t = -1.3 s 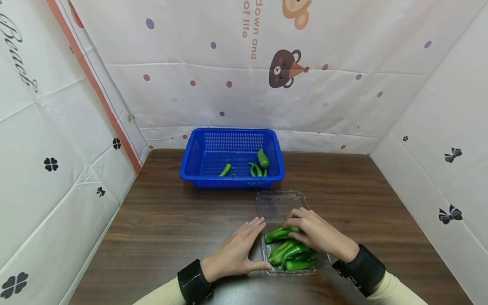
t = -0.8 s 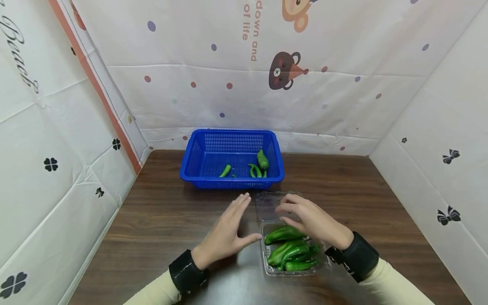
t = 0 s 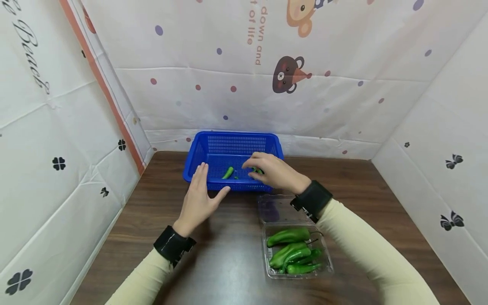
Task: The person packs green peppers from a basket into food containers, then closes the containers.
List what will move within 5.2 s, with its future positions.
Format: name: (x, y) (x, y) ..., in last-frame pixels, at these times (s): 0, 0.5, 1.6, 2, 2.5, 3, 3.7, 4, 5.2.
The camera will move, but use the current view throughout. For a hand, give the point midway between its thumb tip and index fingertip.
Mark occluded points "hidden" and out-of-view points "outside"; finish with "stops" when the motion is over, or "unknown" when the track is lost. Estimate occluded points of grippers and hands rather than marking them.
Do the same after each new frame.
slim green pepper: (228, 173) (228, 173) (228, 173) (228, 173) (223, 178) (228, 178) (227, 178) (228, 172) (252, 172)
left hand: (218, 177) (205, 172) (197, 171) (197, 172) unknown
right hand: (247, 174) (232, 165) (227, 168) (223, 176) (224, 181) (227, 181) (231, 179) (232, 176) (256, 176)

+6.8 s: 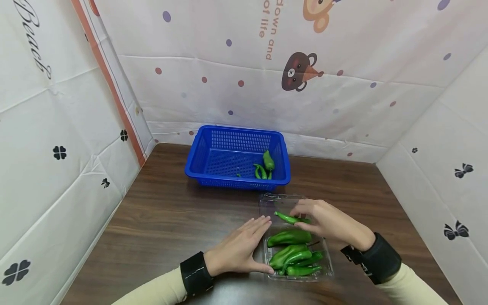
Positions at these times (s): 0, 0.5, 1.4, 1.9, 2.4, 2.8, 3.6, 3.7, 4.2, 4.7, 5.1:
slim green pepper: (290, 219) (290, 230) (287, 249) (285, 250) (285, 250) (285, 250) (290, 247) stops
right hand: (294, 225) (296, 236) (293, 255) (290, 255) (290, 255) (290, 255) (278, 220) (275, 210) (268, 169) (261, 153) (259, 149)

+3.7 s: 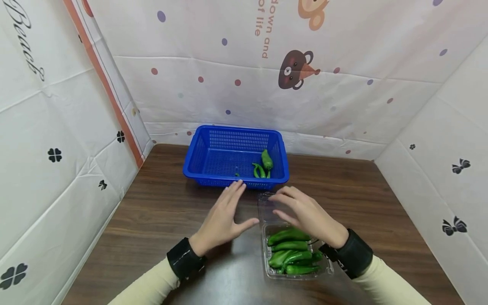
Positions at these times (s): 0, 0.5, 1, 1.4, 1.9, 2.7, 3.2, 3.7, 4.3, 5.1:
left hand: (253, 204) (222, 176) (207, 169) (203, 167) (201, 169) stops
right hand: (273, 209) (266, 168) (259, 152) (257, 148) (256, 146) (258, 147) (258, 150) (258, 155) (259, 160) (260, 160)

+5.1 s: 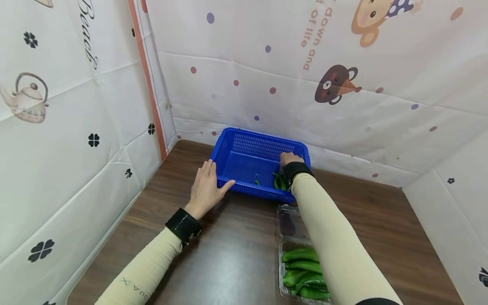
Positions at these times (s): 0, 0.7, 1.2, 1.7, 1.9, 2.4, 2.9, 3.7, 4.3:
large wide green pepper: hidden hidden (287, 171) (282, 157) (282, 157) (286, 160) (295, 167) (318, 188) (328, 210)
left hand: (224, 172) (224, 172) (224, 172) (225, 173) (227, 173) (236, 182) (259, 199) (292, 243) (301, 266)
right hand: (284, 169) (286, 169) (284, 161) (279, 155) (280, 155) (285, 160) (294, 169) (318, 191) (329, 213)

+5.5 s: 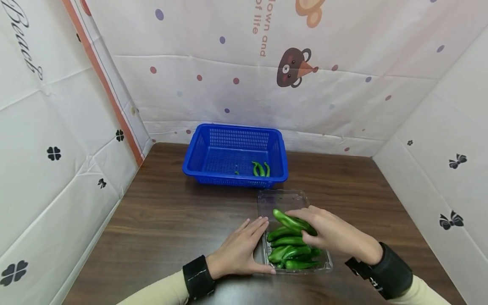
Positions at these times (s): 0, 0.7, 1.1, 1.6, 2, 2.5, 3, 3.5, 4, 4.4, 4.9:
large wide green pepper: (294, 224) (289, 247) stops
right hand: (296, 226) (289, 248) (285, 245) (284, 245) (288, 243) (288, 242) (287, 242) (282, 231) (271, 204) (261, 180) (253, 159)

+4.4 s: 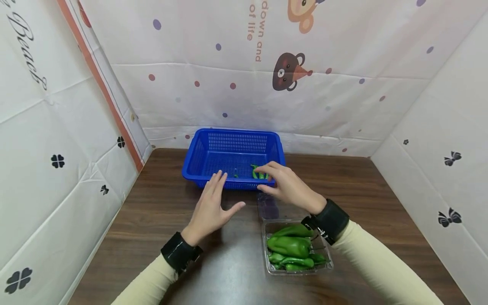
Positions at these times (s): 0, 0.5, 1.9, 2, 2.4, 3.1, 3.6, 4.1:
left hand: (235, 190) (211, 175) (200, 170) stops
right hand: (258, 181) (250, 161) (254, 164) (255, 165) (255, 167) (257, 173) (255, 170) (253, 165)

